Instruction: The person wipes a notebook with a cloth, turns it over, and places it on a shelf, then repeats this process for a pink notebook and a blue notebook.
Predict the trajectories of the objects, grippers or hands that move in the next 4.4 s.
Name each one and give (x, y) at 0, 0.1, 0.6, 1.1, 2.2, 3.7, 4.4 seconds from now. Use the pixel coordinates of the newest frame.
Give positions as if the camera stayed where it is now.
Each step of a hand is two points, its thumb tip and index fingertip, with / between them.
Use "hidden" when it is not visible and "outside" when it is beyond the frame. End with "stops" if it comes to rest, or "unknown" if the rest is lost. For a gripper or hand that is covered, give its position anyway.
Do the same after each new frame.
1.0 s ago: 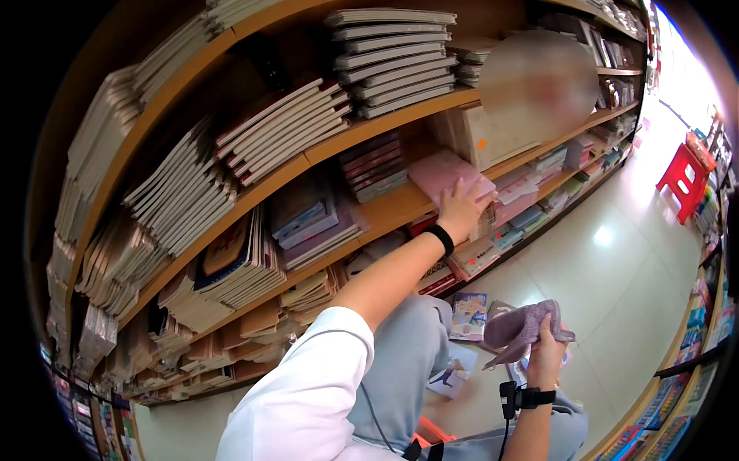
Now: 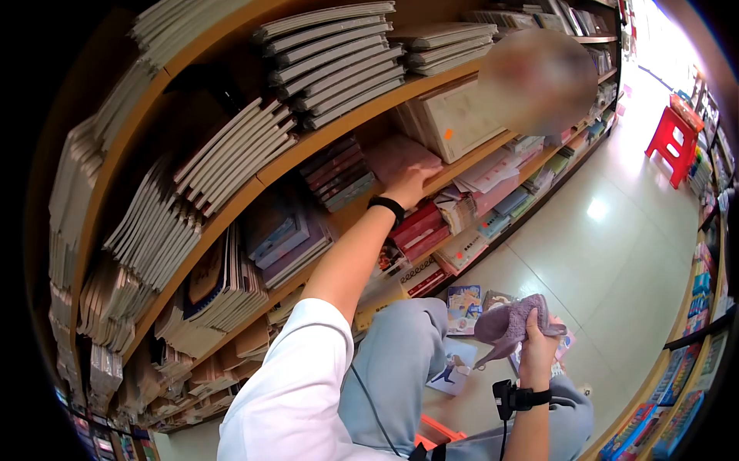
pink notebook: (401, 158) (397, 156) (387, 149) (393, 155) stops
blue notebook with a girl in an arch on the cover: (271, 227) (271, 227) (271, 227) (276, 226) (524, 322) (476, 306) (504, 313)
purple cloth: (515, 324) (515, 323) (524, 323) (500, 337) (582, 339) (557, 334) (537, 337)
left hand: (418, 187)/(439, 169) (414, 178)/(433, 164) (414, 166)/(419, 157) (290, 223)/(275, 209) (510, 377)/(526, 370) (490, 317)/(492, 344) (495, 304)/(512, 321)
right hand: (536, 310)/(535, 304) (538, 309)/(536, 304) (542, 313)/(542, 305) (523, 323)/(526, 314) (580, 363)/(570, 333) (584, 343)/(576, 317) (567, 349)/(555, 327)

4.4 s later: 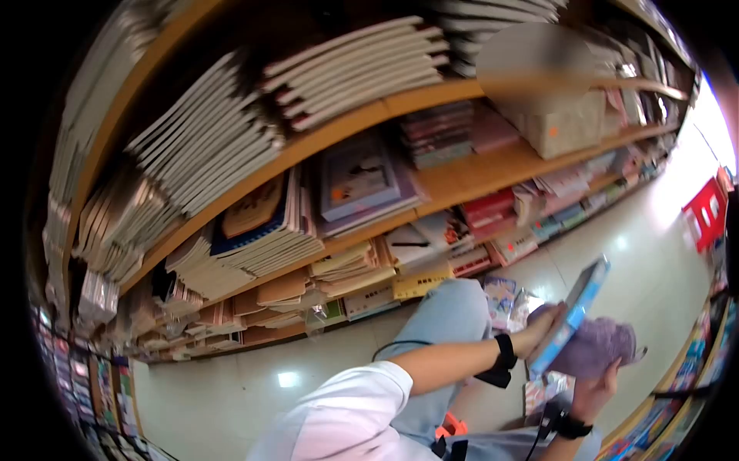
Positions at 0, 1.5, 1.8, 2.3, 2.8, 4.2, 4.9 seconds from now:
blue notebook with a girl in an arch on the cover: (570, 317) (580, 309) (580, 318) (584, 324) (583, 324) (581, 324) (547, 256)
purple cloth: (596, 346) (609, 342) (617, 351) (623, 361) (621, 360) (623, 358) (620, 373)
left hand: (563, 306)/(572, 326) (560, 300)/(563, 293) (561, 299)/(566, 289) (574, 325)/(577, 307) (575, 323)/(578, 305) (556, 299)/(568, 300) (538, 259)/(541, 262)
right hand: (619, 362)/(612, 340) (605, 348)/(609, 323) (612, 358)/(613, 341) (613, 369)/(621, 351) (613, 366)/(620, 349) (612, 360)/(619, 346) (650, 378)/(647, 363)

